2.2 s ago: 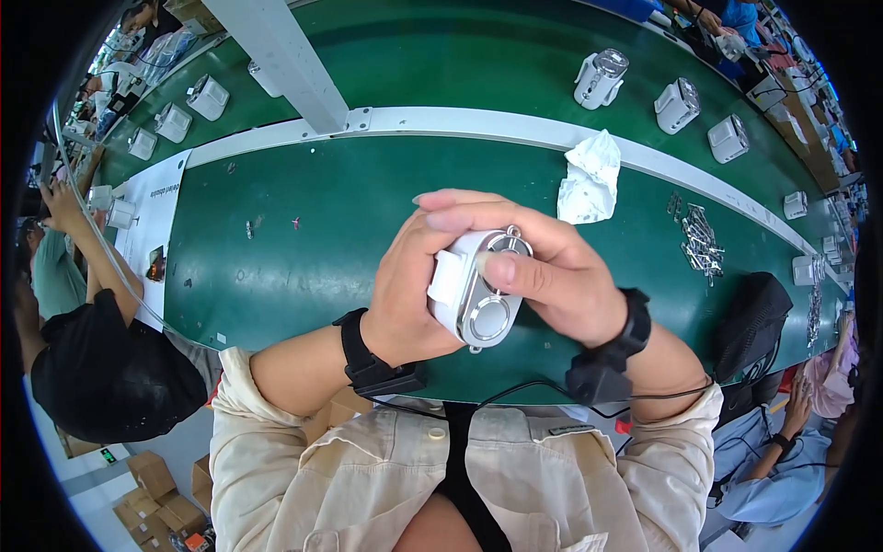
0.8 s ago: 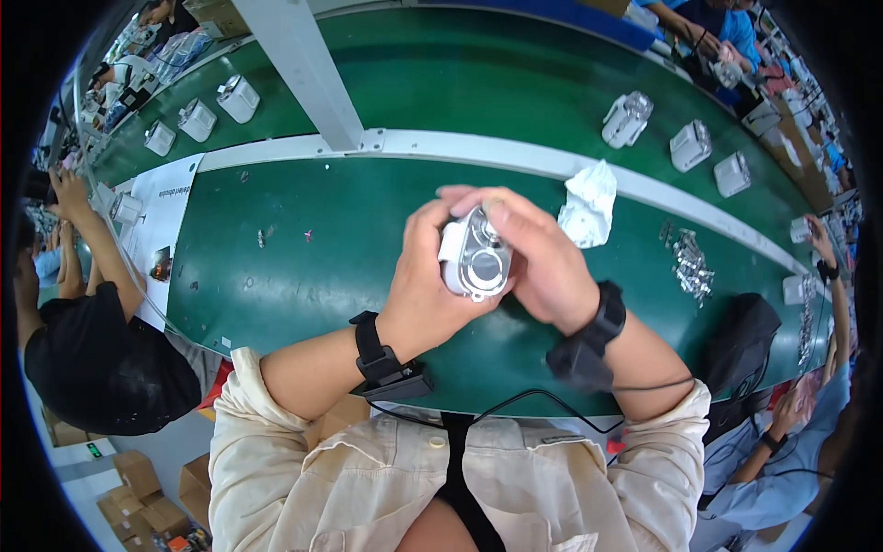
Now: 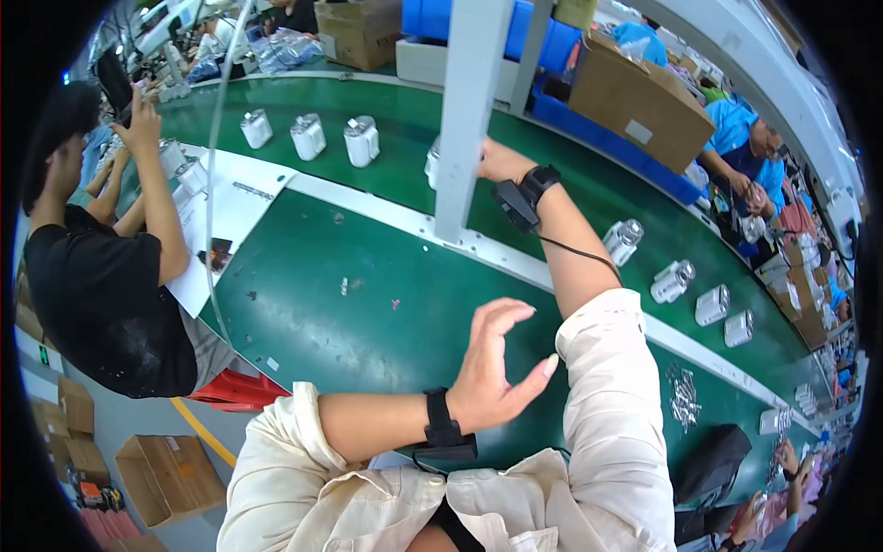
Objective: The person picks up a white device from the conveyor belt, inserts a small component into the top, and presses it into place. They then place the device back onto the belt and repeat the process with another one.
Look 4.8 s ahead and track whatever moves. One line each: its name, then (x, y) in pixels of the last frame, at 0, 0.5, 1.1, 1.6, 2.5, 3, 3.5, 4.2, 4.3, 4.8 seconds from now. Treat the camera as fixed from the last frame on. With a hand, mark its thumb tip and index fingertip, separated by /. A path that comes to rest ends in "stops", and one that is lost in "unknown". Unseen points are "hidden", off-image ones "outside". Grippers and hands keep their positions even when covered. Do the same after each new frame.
white device with chrome top: (435, 163) (535, 234) (552, 374) (551, 375) (550, 380) (561, 395) (558, 391) (559, 392) (557, 393) (549, 369)
left hand: (547, 364)/(528, 308) (525, 329)/(475, 263) (540, 379)/(554, 328) (539, 379)/(549, 333) (541, 406)/(538, 339) (540, 424)/(561, 369) (538, 414)/(552, 363) (542, 414)/(554, 365) (538, 414)/(551, 366) (545, 395)/(540, 330)
right hand: (452, 166)/(447, 136) (554, 249)/(520, 176) (577, 403)/(591, 370) (571, 376)/(577, 369) (584, 358)/(569, 327) (569, 378)/(545, 355) (568, 374)/(542, 351) (562, 380)/(546, 363) (557, 384)/(540, 371) (570, 335)/(545, 326)

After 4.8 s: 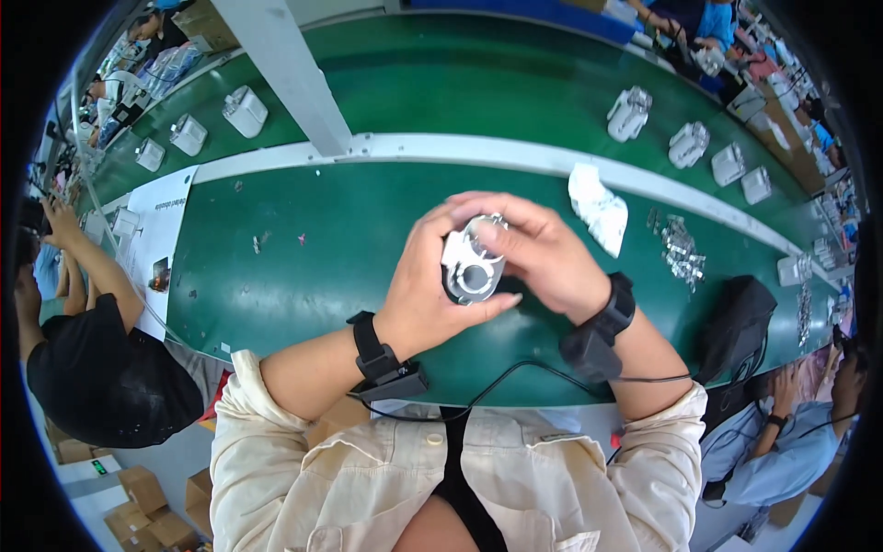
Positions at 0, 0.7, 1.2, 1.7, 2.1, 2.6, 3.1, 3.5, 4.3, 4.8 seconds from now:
white device with chrome top: (473, 259) (602, 105) stops
white device with chrome top: hidden hidden (357, 66) (464, 321) (467, 275) (466, 268) (474, 283) (470, 272) (474, 259) (506, 83)
left hand: (500, 290)/(465, 213) (469, 254)/(413, 190) (466, 241)/(407, 181) (466, 344)/(488, 202) (486, 303)/(476, 213) (483, 288)/(469, 208) (491, 317)/(488, 226) (482, 306)/(476, 226) (489, 288)/(475, 217) (487, 254)/(419, 173)
right hand: (494, 208)/(464, 206) (377, 70)/(375, 33) (376, 74)/(369, 35) (525, 352)/(449, 253) (511, 289)/(519, 262) (513, 282)/(519, 261) (515, 281)/(511, 255) (500, 282)/(493, 252) (488, 243)/(464, 207) (532, 55)/(520, 65)

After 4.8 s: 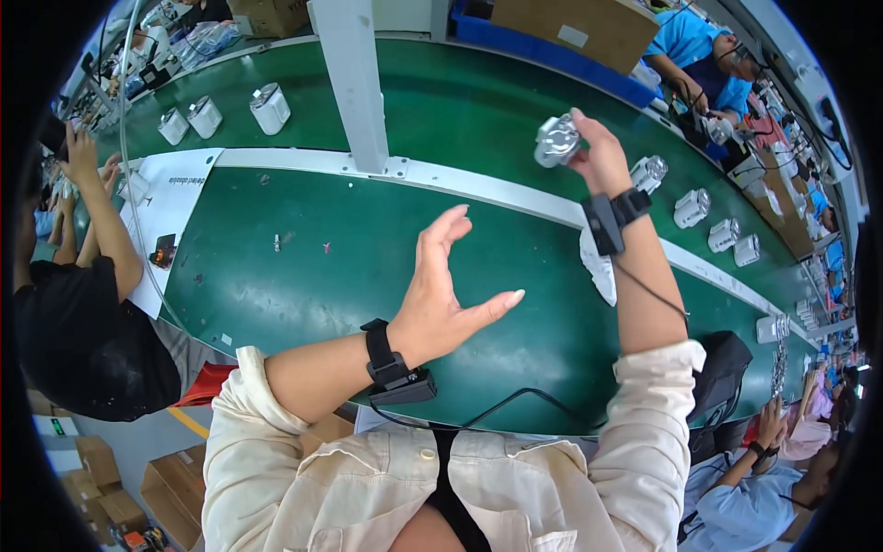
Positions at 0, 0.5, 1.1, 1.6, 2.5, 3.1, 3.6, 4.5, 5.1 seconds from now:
white device with chrome top: (557, 141) (581, 145) stops
white device with chrome top: (309, 107) (309, 107) (478, 189) (488, 282) (489, 284) (494, 294) (480, 261) (558, 144) (558, 144)
white device with chrome top: (269, 108) (269, 108) (269, 108) (269, 108) (269, 108) (269, 108) (269, 108) (269, 108) (444, 157)
left hand: (511, 299)/(460, 211) (492, 288)/(440, 209) (466, 242)/(414, 189) (491, 295)/(484, 230) (489, 302)/(481, 240) (491, 318)/(484, 253) (492, 294)/(461, 222) (493, 267)/(448, 206) (452, 225)/(424, 185)
right hand: (575, 113)/(560, 120) (386, 102)/(391, 66) (520, 223)/(451, 141) (542, 307)/(541, 268) (512, 299)/(516, 266) (515, 274)/(486, 241) (511, 220)/(470, 211) (345, 110)/(324, 79) (498, 170)/(425, 93)

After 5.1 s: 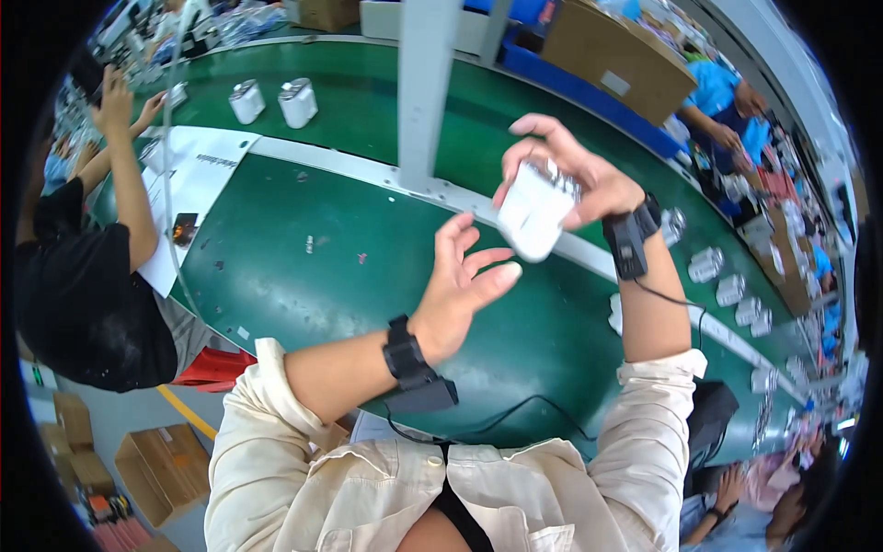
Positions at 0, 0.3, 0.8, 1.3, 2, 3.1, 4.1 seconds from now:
white device with chrome top: (537, 208) (540, 337) (519, 335) (516, 333) (511, 336) (513, 336) (515, 347)
left hand: (514, 271)/(485, 221) (531, 362)/(554, 287) (527, 360)/(543, 296) (519, 351)/(534, 294) (515, 358)/(525, 294) (516, 358)/(526, 295) (532, 368)/(541, 306)
right hand: (569, 226)/(511, 129) (565, 380)/(555, 282) (564, 351)/(577, 340) (563, 333)/(568, 331) (566, 321)/(548, 308) (569, 320)/(535, 293) (549, 326)/(525, 293)

